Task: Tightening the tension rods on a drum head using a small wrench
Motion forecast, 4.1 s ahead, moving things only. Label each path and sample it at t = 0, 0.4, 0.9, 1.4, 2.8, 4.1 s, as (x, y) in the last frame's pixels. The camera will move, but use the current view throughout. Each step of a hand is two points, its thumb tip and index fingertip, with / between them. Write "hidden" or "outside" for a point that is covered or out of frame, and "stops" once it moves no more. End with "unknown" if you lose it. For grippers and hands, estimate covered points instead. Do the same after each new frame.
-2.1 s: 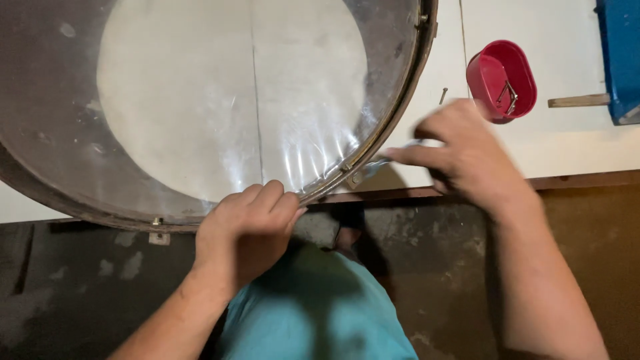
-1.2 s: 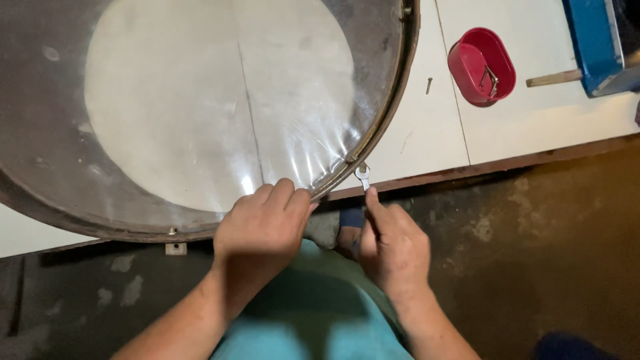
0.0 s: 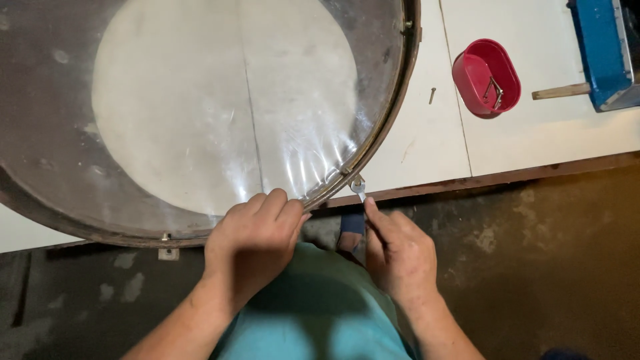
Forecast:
small silver wrench: (362, 196) (371, 162) (371, 196) (358, 194) (358, 191) (370, 183)
right hand: (375, 227)/(367, 202) (394, 155)/(378, 162) (393, 217)/(380, 199) (364, 223)/(361, 200) (368, 219)/(360, 200) (394, 214)/(373, 186)

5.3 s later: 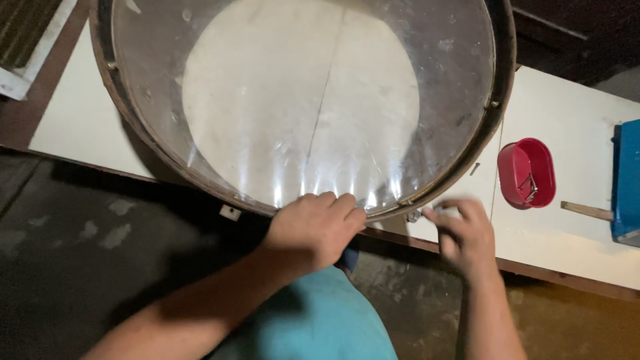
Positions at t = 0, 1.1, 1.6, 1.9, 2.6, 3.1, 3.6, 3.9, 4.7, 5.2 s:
small silver wrench: (421, 214) (408, 227) (419, 216) (436, 221) (405, 226) (425, 213) (412, 228) (408, 229) (446, 219) (407, 232)
left hand: (350, 220)/(348, 224) (377, 225)/(369, 217) (375, 227)/(369, 215) (375, 226)/(369, 214) (367, 227)/(372, 215) (371, 224)/(372, 212) (370, 224)/(369, 216) (364, 223)/(373, 216) (379, 220)/(373, 220) (369, 222)/(374, 215)
right hand: (440, 228)/(425, 214) (404, 243)/(406, 231) (436, 233)/(423, 215) (453, 246)/(443, 225) (397, 238)/(402, 229) (432, 234)/(428, 212) (416, 241)/(415, 230) (405, 238)/(410, 229) (457, 239)/(452, 218) (405, 238)/(410, 230)

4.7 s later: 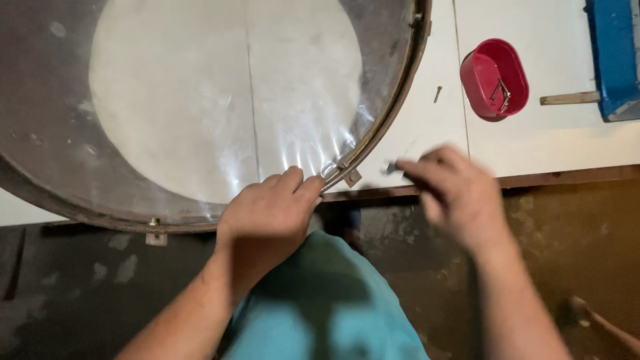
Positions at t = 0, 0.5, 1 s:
small silver wrench: (396, 167) (357, 194) (364, 173)
right hand: (413, 184)/(400, 164) (356, 201)/(360, 191) (376, 206)/(364, 168)

